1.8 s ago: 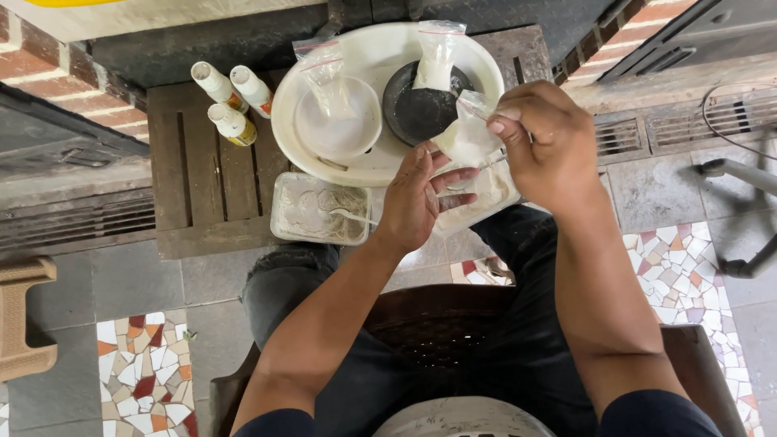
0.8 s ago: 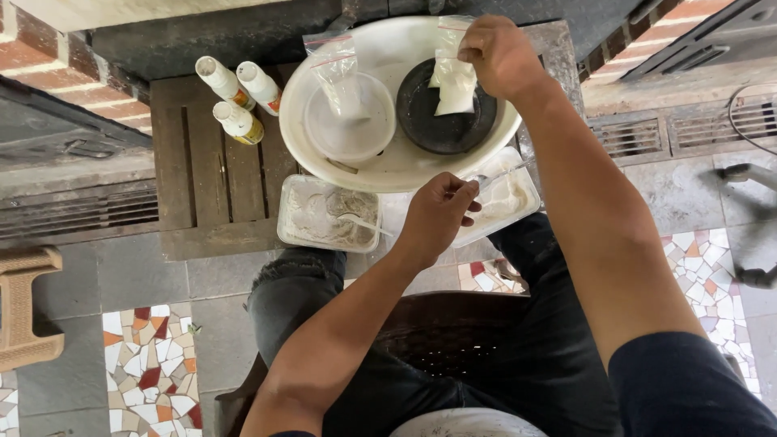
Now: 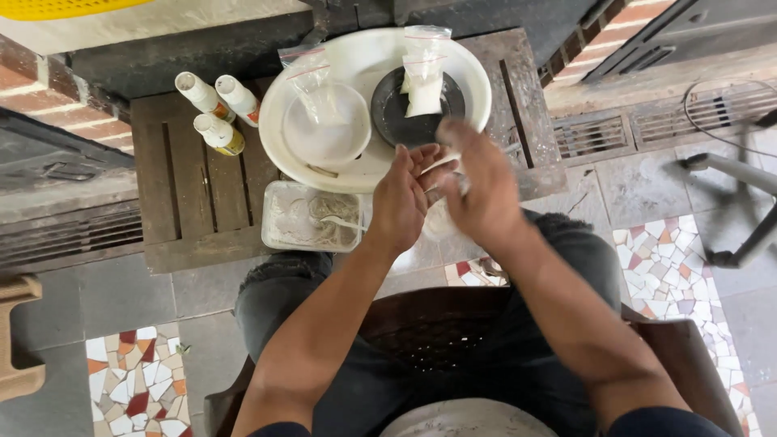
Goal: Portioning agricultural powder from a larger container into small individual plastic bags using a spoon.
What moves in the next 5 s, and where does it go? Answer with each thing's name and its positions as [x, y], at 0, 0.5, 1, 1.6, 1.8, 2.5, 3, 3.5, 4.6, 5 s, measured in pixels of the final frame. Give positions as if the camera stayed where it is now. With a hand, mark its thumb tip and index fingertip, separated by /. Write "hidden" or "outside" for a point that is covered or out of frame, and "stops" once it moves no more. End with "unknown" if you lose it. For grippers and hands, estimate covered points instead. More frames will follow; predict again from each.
clear zip bag with red seal line: hidden hidden hidden [383, 223] [383, 223] [383, 223] [383, 223] [383, 223] [389, 213] [416, 221]
left hand: [401, 149]/[440, 149] [418, 185]/[470, 155] [480, 216]/[488, 157] [318, 156]/[319, 124] [259, 178]/[252, 175] [252, 180]/[241, 185] [394, 277]/[395, 281] [382, 243]/[395, 238] [442, 251]/[437, 235] [441, 250]/[429, 245]
right hand: [438, 170]/[444, 131] [431, 209]/[434, 157] [484, 161]/[477, 110] [426, 189]/[426, 166] [400, 220]/[397, 212] [398, 251]/[384, 223] [394, 245]/[393, 220] [398, 236]/[399, 241] [403, 222]/[408, 230] [416, 199]/[414, 199]

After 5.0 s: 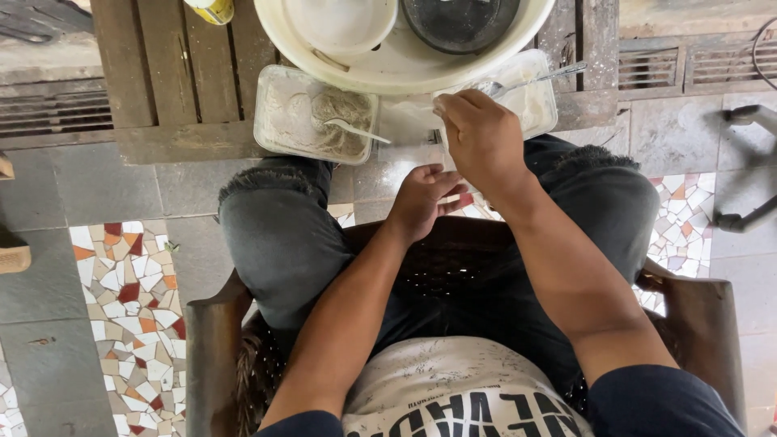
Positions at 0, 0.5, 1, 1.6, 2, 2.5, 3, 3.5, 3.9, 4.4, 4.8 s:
clear zip bag with red seal line: [444, 131] [431, 103] [443, 107] [435, 76] [416, 48] [422, 65] [419, 66] [419, 74] [427, 76] [428, 87] [428, 104]
left hand: [460, 174]/[444, 168] [395, 168]/[400, 181] [402, 113]/[413, 85] [400, 119]/[411, 82] [385, 84]/[383, 93] [415, 96]/[417, 101] [410, 104]/[396, 112] [398, 97]/[393, 97] [395, 109]/[383, 106] [391, 111]/[385, 114] [408, 112]/[398, 113]
right hand: [442, 109]/[439, 108] [457, 89]/[455, 104] [482, 75]/[482, 78] [476, 56]/[474, 61] [471, 55]/[485, 36] [419, 113]/[423, 78] [436, 104]/[433, 78] [448, 113]/[430, 110] [410, 128]/[422, 122] [413, 129]/[412, 140] [407, 135]/[427, 150]

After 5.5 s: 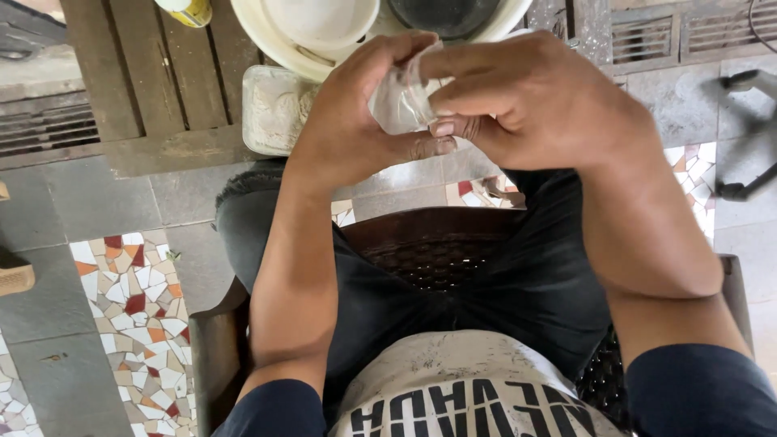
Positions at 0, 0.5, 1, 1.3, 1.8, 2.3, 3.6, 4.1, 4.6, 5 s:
clear zip bag with red seal line: [404, 97] [339, 56] [291, 54] [299, 64] [268, 52] [265, 74] [275, 98] [275, 89] stops
white plastic spoon: hidden hidden hidden hidden [346, 124] [342, 114] [359, 112] [350, 108] [350, 105] [367, 104]
left hand: [457, 143]/[436, 39] [404, 76]/outside [350, 83]/outside [356, 74]/[325, 38] [310, 60]/[270, 23] [299, 76]/[263, 40] [299, 112]/[272, 76] [287, 107]/[267, 65] [282, 110]/[267, 67] [281, 113]/[262, 65]
right hand: [445, 95]/[450, 115] [358, 112]/[395, 92] [333, 126]/[315, 86] [337, 134]/[314, 90] [376, 158]/[381, 97] [357, 132]/[350, 120] [371, 124]/[369, 113] [361, 117]/[359, 111] [371, 106]/[363, 105] [396, 103]/[384, 105]

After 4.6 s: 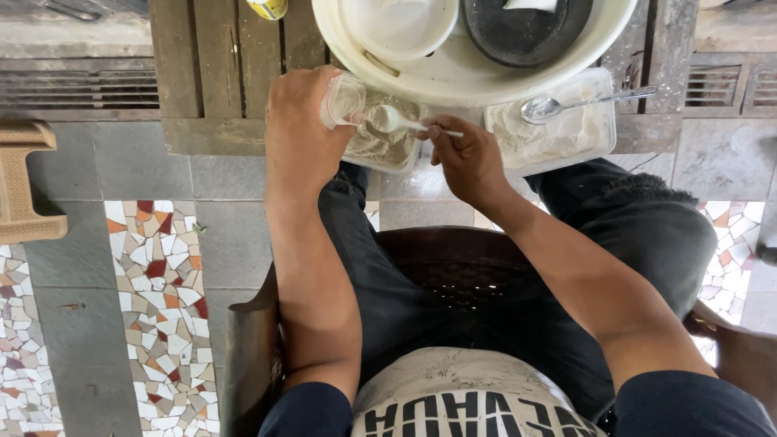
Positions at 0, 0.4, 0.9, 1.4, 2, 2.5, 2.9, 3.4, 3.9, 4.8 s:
clear zip bag with red seal line: [344, 101] [342, 101] [379, 111] [342, 99] [322, 85] [347, 98] [346, 100] [357, 104] [375, 116] [310, 80]
white plastic spoon: [410, 124] [433, 130] [436, 126] [440, 130] [419, 143] [413, 141] [420, 132] [453, 121] [407, 135] [418, 142]
left hand: [347, 122]/[342, 80] [344, 124]/[336, 76] [384, 132]/[377, 85] [356, 119]/[345, 91] [364, 97]/[334, 50] [359, 116]/[352, 70] [353, 121]/[350, 68] [353, 127]/[353, 76] [370, 130]/[374, 96] [359, 92]/[318, 50]
right hand: [432, 128]/[422, 125] [463, 134]/[448, 133] [467, 134]/[454, 132] [468, 151]/[462, 141] [434, 153]/[430, 146] [427, 153]/[423, 148] [444, 130]/[438, 134] [500, 129]/[488, 124] [429, 161]/[423, 154] [432, 153]/[428, 147]

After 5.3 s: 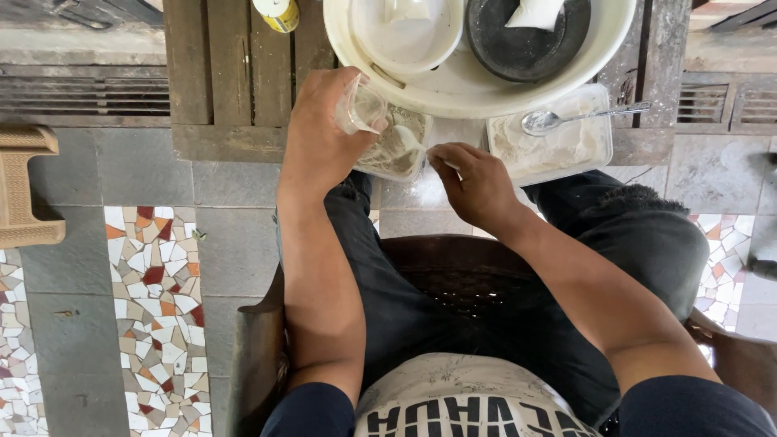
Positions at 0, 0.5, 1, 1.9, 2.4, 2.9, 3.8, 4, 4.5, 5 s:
clear zip bag with red seal line: [361, 107] [360, 109] [374, 120] [336, 90] [348, 101] [347, 100] [362, 114] [377, 120] [402, 133] [365, 111]
white plastic spoon: [420, 147] [431, 141] [461, 136] [410, 156] [417, 141] [408, 149] [457, 137] [456, 135] [426, 160] [446, 138]
left hand: [377, 125]/[361, 75] [367, 133]/[362, 76] [376, 143]/[370, 95] [368, 107]/[342, 70] [375, 125]/[346, 106] [375, 117]/[350, 103] [365, 138]/[354, 100] [380, 146]/[370, 103] [403, 160]/[399, 113] [371, 134]/[359, 91]
right hand: [434, 161]/[431, 158] [453, 145]/[448, 144] [498, 142]/[484, 145] [433, 169]/[426, 161] [434, 156]/[428, 148] [429, 161]/[422, 155] [493, 138]/[478, 140] [492, 139]/[477, 138] [437, 174]/[432, 167] [472, 147]/[465, 150]

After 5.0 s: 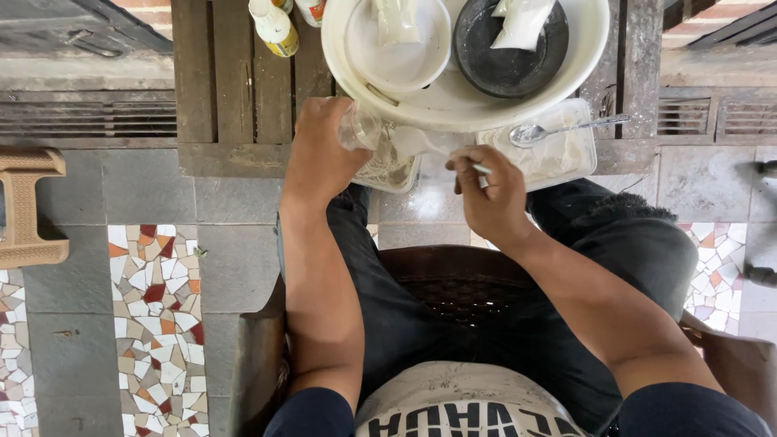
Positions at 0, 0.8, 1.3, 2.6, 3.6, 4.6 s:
clear zip bag with red seal line: [361, 127] [367, 130] [369, 130] [349, 114] [369, 130] [430, 133]
white plastic spoon: [437, 151] [409, 155] [411, 153] [419, 148] [413, 144] hidden
left hand: [366, 148]/[355, 110] [375, 153]/[365, 105] [378, 154]/[363, 104] [364, 131]/[342, 88] [384, 154]/[373, 112] [439, 160]/[426, 105]
right hand: [461, 158]/[455, 162] [425, 167]/[421, 161] [426, 168]/[422, 161] [441, 158]/[431, 153] [442, 175]/[435, 166] [440, 152]/[436, 147]

